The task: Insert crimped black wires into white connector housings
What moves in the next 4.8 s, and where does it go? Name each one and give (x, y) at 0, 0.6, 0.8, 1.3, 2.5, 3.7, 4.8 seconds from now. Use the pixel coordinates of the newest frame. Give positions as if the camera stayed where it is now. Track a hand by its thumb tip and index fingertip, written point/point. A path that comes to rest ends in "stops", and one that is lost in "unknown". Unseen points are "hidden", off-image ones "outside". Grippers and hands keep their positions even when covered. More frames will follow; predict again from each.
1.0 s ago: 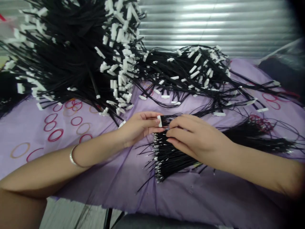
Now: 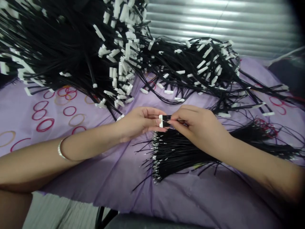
white connector with black wires: (162, 121) (158, 111) (158, 111) (161, 117) (164, 120) (160, 116) (160, 114)
crimped black wire: hidden hidden (180, 128) (173, 121) (168, 123) hidden hidden
left hand: (164, 122)/(169, 117) (160, 113)/(163, 108) (159, 113)/(163, 108) (164, 118)/(167, 113) (164, 122)/(170, 116) (160, 118)/(166, 113) (160, 117)/(165, 112)
right hand: (173, 121)/(173, 124) (186, 129)/(186, 132) (183, 126)/(183, 129) (176, 120)/(175, 123) (168, 123)/(167, 121) (177, 122)/(177, 126) (139, 140)/(139, 141)

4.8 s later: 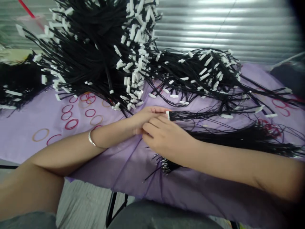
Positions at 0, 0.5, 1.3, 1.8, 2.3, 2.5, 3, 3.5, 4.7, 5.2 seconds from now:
crimped black wire: hidden (183, 116) (174, 118) hidden hidden hidden hidden hidden hidden hidden
crimped black wire: hidden hidden hidden hidden hidden hidden hidden (205, 107) (172, 119) (169, 120)
right hand: (151, 136)/(151, 138) (183, 119)/(182, 124) (177, 117)/(178, 119) (180, 120)/(181, 115) unknown

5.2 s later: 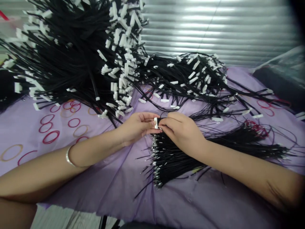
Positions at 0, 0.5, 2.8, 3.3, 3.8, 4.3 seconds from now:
white connector with black wires: (156, 123) (138, 57) hidden hidden hidden hidden
white connector with black wires: hidden hidden hidden (163, 109) (152, 115) (161, 121)
left hand: (159, 123)/(161, 119) (145, 57)/(153, 50) unknown
right hand: (161, 125)/(161, 127) (209, 121)/(213, 97) (192, 115)/(193, 120) (291, 102)/(246, 97) unknown

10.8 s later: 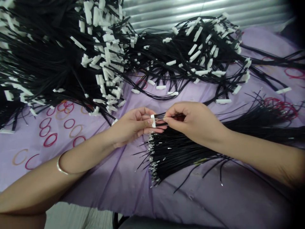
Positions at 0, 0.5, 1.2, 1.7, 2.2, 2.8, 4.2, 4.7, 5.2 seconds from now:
right hand: (167, 119)/(166, 124) (167, 118)/(167, 124) (166, 118)/(167, 124) (164, 120)/(165, 124) (168, 120)/(168, 125) (167, 119)/(166, 125) (166, 119)/(166, 125) (163, 121)/(166, 129) (167, 122)/(169, 130)

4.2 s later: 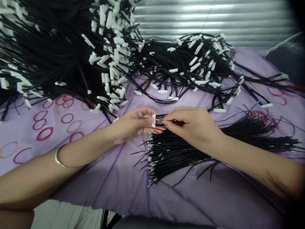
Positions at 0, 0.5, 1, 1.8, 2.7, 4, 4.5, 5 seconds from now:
crimped black wire: (163, 121) (163, 123) (163, 124) (162, 125) (165, 129) (162, 127) (162, 127) (160, 128)
left hand: (157, 121)/(157, 116) (161, 124)/(160, 120) (159, 125)/(159, 120) (162, 127)/(160, 123) (159, 123)/(158, 119) (156, 124)/(157, 119) stops
right hand: (167, 122)/(166, 127) (163, 123)/(166, 131) (167, 125)/(168, 132) (164, 125)/(167, 131) (169, 128)/(167, 132) (164, 127)/(167, 134) (165, 126)/(166, 133) (162, 127)/(163, 134)

